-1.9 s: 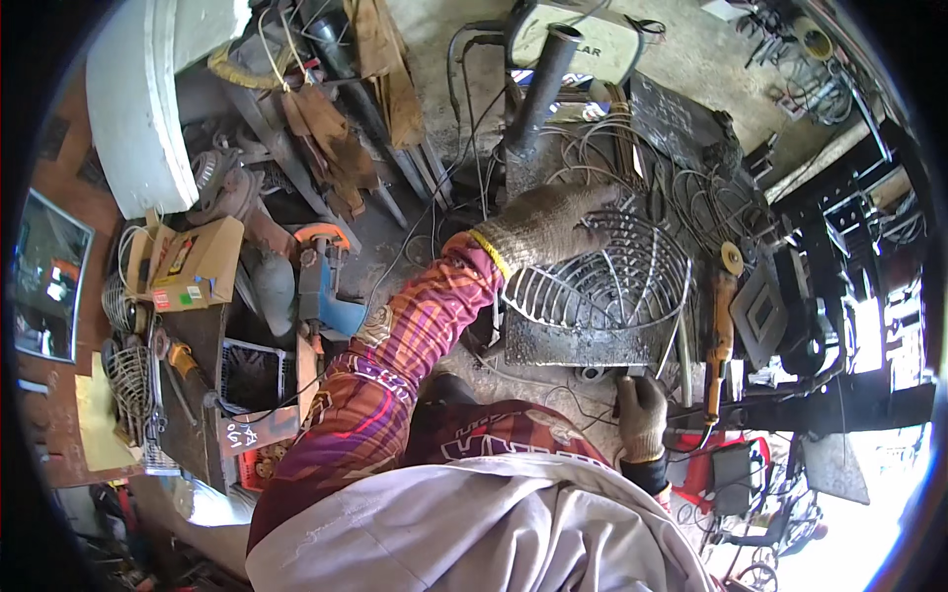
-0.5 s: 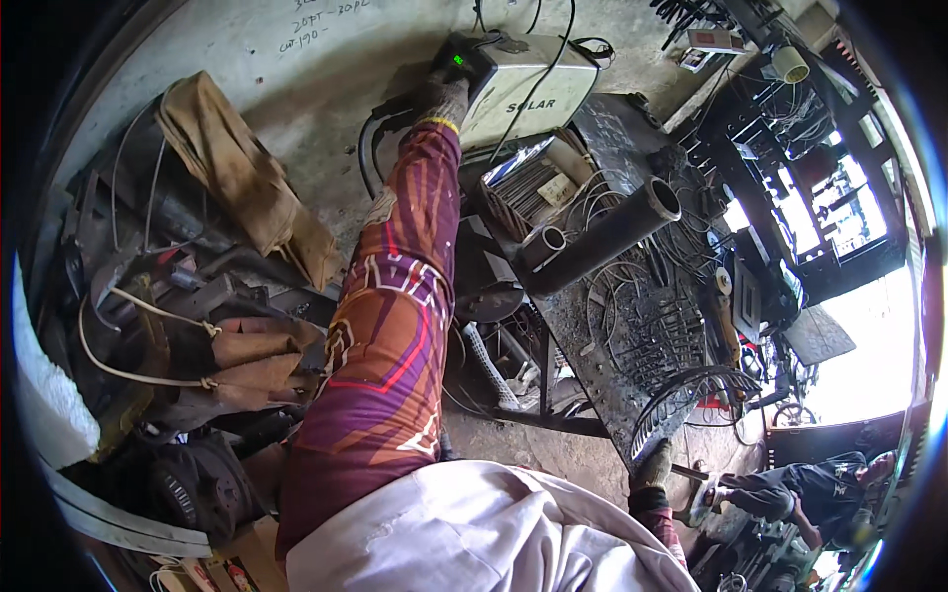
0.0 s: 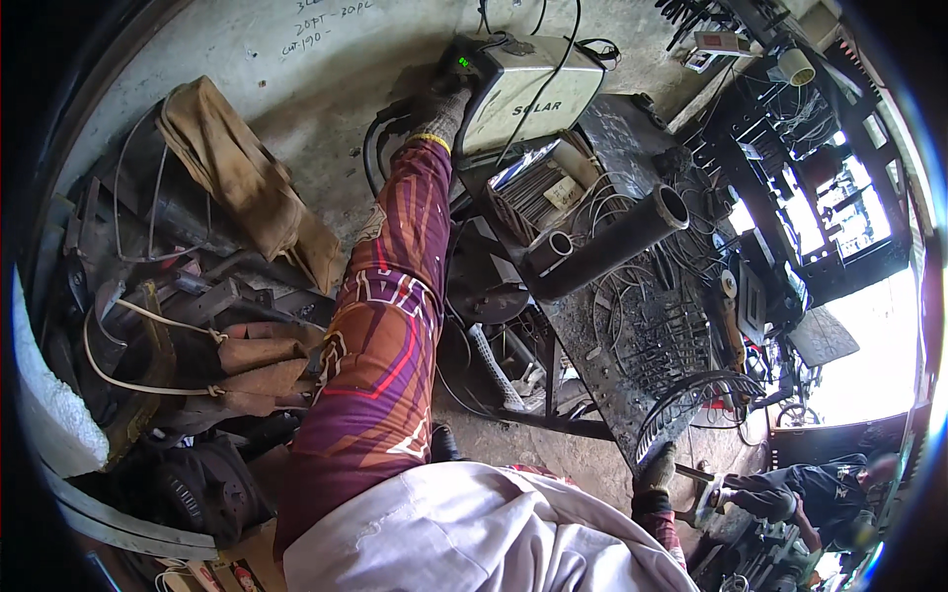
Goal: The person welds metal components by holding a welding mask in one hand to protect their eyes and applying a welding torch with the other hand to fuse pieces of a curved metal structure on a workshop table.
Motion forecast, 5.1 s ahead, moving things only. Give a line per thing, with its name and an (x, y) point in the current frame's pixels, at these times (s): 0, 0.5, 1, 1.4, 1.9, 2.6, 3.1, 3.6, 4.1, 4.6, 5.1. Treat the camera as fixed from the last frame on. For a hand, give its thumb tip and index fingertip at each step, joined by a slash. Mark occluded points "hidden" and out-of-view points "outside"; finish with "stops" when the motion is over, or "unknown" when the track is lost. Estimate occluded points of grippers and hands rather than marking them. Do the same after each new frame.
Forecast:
curved metal wire grille: (684, 404) (685, 400) (686, 400) (686, 400) (684, 400) (684, 400) (683, 399) (683, 398) (684, 398) (683, 398) (669, 425)

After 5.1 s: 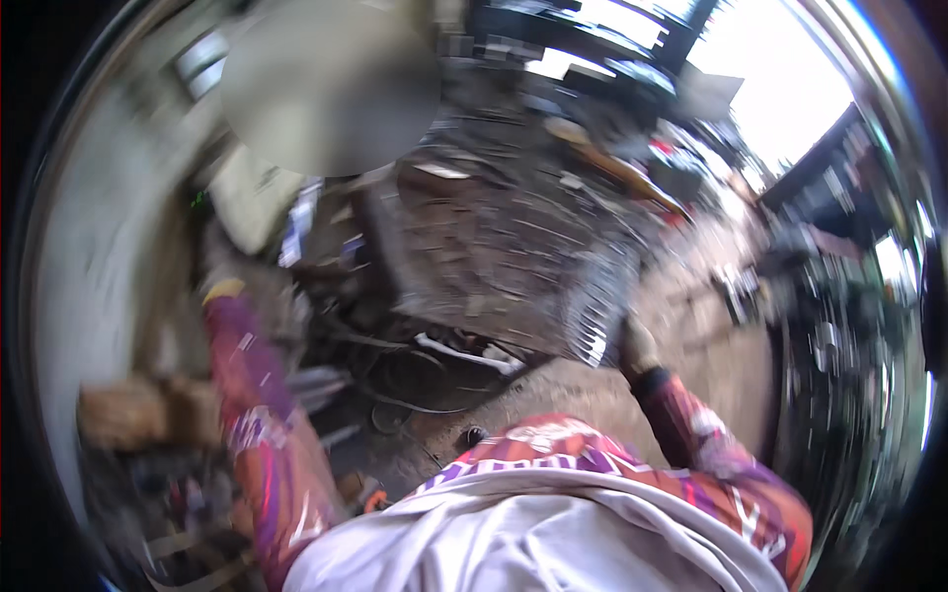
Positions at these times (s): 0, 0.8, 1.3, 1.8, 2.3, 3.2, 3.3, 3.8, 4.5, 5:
curved metal wire grille: (600, 303) (594, 288) (596, 274) (596, 274) (596, 274) (596, 274) (596, 274) (596, 274) (582, 268) (637, 238)
welding electrode holder with rod: hidden hidden hidden (704, 109) (662, 102) (692, 103) (694, 123) (722, 206) (738, 222) (742, 217)
left hand: (222, 212)/(240, 198) (410, 260)/(395, 230) (645, 333)/(628, 329) (661, 313)/(656, 306) (614, 301)/(607, 299) (606, 304)/(600, 303) (613, 303)/(608, 302) (584, 266)/(545, 253) (546, 240)/(509, 228) (604, 213)/(567, 205)
right hand: (625, 313)/(611, 309) (578, 327)/(575, 320) (639, 325)/(635, 334) (674, 237)/(669, 249) (644, 120)/(633, 120) (672, 113)/(662, 114) (678, 131)/(668, 129) (707, 201)/(698, 200) (701, 235)/(698, 241) (695, 236)/(691, 241)

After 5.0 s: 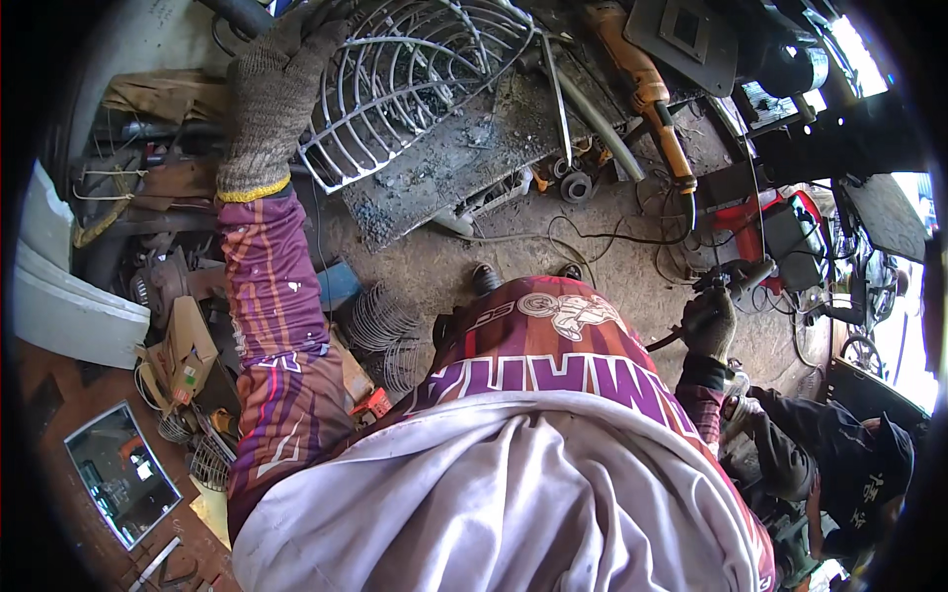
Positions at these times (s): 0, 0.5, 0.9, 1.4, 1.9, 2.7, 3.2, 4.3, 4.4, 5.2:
curved metal wire grille: (412, 86) (431, 103) (429, 112) (438, 111) (431, 109) (426, 100) (436, 97) (427, 104) stops
welding electrode holder with rod: (738, 280) (732, 281) (736, 298) (743, 298) (743, 301) (768, 293) (774, 300) (899, 336) (900, 335) (829, 340)
handheld welding mask: (684, 28) (684, 28) (684, 28) (684, 28) (684, 28) (684, 28) (684, 28) (662, 30) (664, 28) (685, 266)
left hand: (346, 25)/(331, 10) (401, 51)/(392, 25) (383, 65)/(358, 43) (395, 74)/(358, 37) (376, 71)/(363, 36) (364, 78)/(360, 63) (368, 77)/(355, 44) (643, 32)/outside (642, 29)/outside (662, 264)/(666, 215)
right hand: (724, 288)/(715, 287) (718, 283)/(710, 284) (721, 287)/(711, 292) (724, 293)/(714, 293) (726, 298)/(716, 296) (732, 297)/(723, 297) (735, 300)/(723, 295) (763, 333)/(747, 311) (764, 332)/(749, 310) (785, 296)/(772, 273)

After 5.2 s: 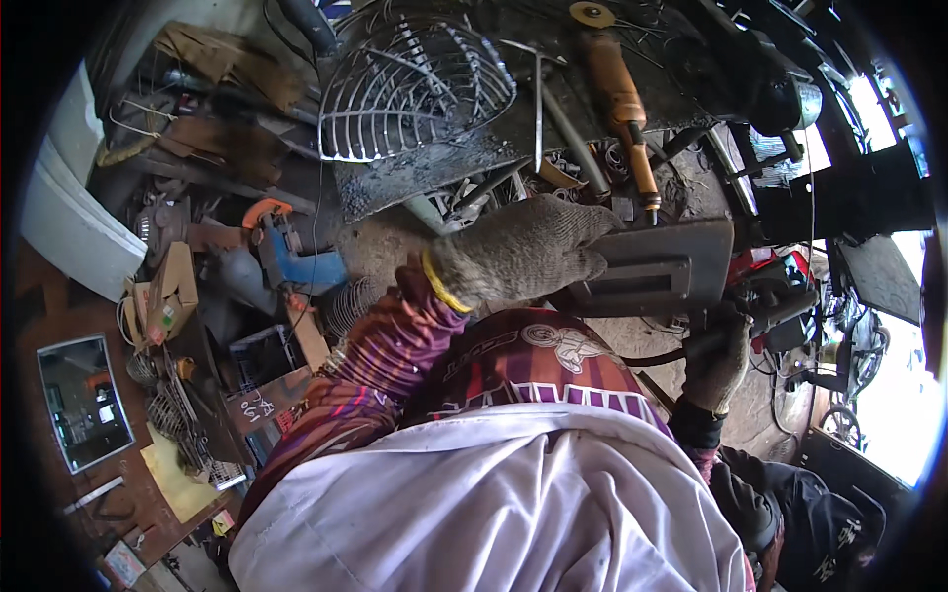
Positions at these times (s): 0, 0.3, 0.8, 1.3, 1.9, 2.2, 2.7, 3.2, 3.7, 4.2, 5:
welding electrode holder with rod: (763, 317) (719, 322) (683, 390) (699, 390) (672, 318) (654, 320) (649, 281) (652, 261) (647, 254) (646, 249) (638, 241)
handheld welding mask: (637, 277) (592, 301) (551, 350) (439, 302) (309, 284) (311, 252) (276, 273) (306, 261) (293, 252) (286, 246) (371, 178)
left hand: (599, 257)/(612, 214) (529, 286)/(550, 250) (419, 354)/(490, 321) (377, 300)/(393, 274) (235, 289)/(230, 255) (243, 252)/(249, 216) (226, 266)/(234, 246) (230, 266)/(247, 244) (224, 264)/(241, 240) (218, 262)/(235, 234) (279, 204)/(280, 186)
right hand: (748, 323)/(736, 299) (691, 331)/(685, 314) (634, 387)/(632, 375) (655, 401)/(659, 384) (632, 358)/(643, 321) (602, 350)/(632, 321) (587, 316)/(622, 296) (598, 297)/(626, 276) (594, 291)/(620, 273) (593, 290)/(618, 270) (584, 284)/(611, 263)

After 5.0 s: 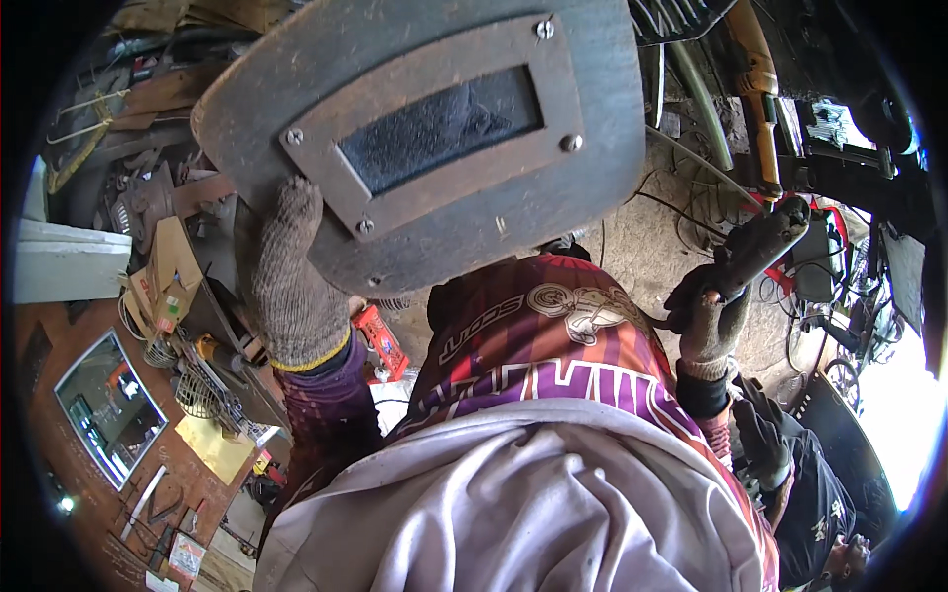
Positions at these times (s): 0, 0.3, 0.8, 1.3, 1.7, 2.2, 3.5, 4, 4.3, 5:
welding electrode holder with rod: (761, 247) (763, 247) (762, 232) (766, 242) (764, 237) (768, 236) (765, 238) (770, 262) (768, 257) (775, 271)
handheld welding mask: (437, 130) (378, 131) (477, 138) (222, 165) (411, 136) (462, 121) (450, 126) (153, 194) (185, 196) (286, 167)
left hand: (291, 198)/(283, 157) (244, 210)/(251, 165) (341, 190)/(312, 145) (149, 263)/(160, 218) (231, 204)/(232, 165) (323, 190)/(313, 158) (282, 194)/(258, 154) (141, 281)/(119, 276) (140, 315)/(132, 283) (181, 260)/(186, 212)
right hand: (711, 295)/(717, 247) (711, 294)/(718, 247) (729, 278)/(719, 241) (721, 291)/(719, 250) (720, 286)/(722, 243) (722, 290)/(726, 243) (719, 292)/(724, 242) (727, 311)/(728, 261) (726, 304)/(725, 258) (727, 308)/(734, 266)

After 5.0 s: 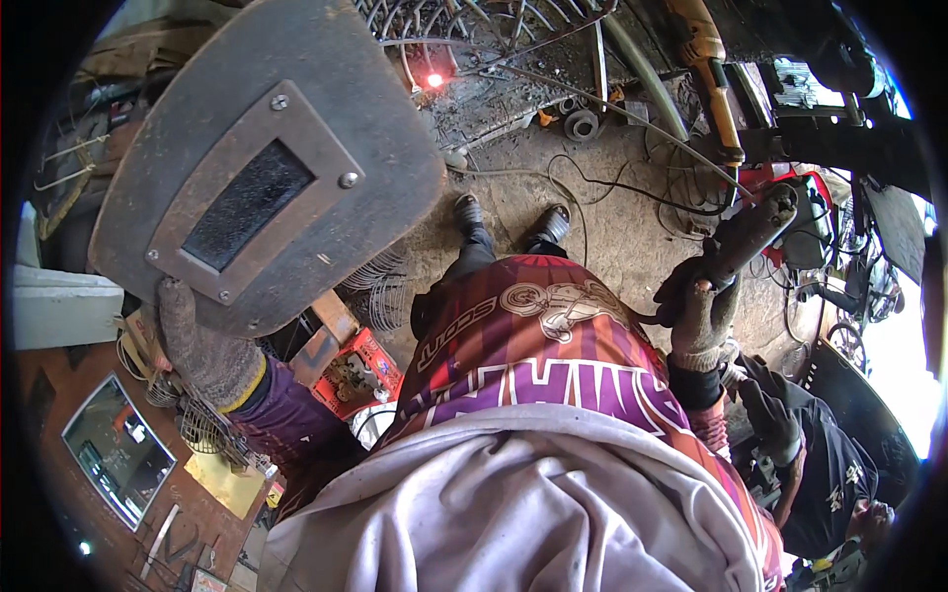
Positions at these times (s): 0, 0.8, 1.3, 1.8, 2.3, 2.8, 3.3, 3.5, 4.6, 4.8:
handheld welding mask: (255, 198) (281, 187) (301, 180) (390, 146) (125, 173) (122, 175) (279, 159) (371, 158) (336, 145) (157, 197)
left hand: (166, 293)/(168, 249) (182, 270)/(179, 232) (193, 262)/(196, 213) (212, 241)/(215, 194) (119, 257)/(115, 235) (105, 259)/(99, 240) (159, 268)/(168, 197) (207, 229)/(197, 177) (207, 258)/(175, 231) (159, 288)/(132, 283)

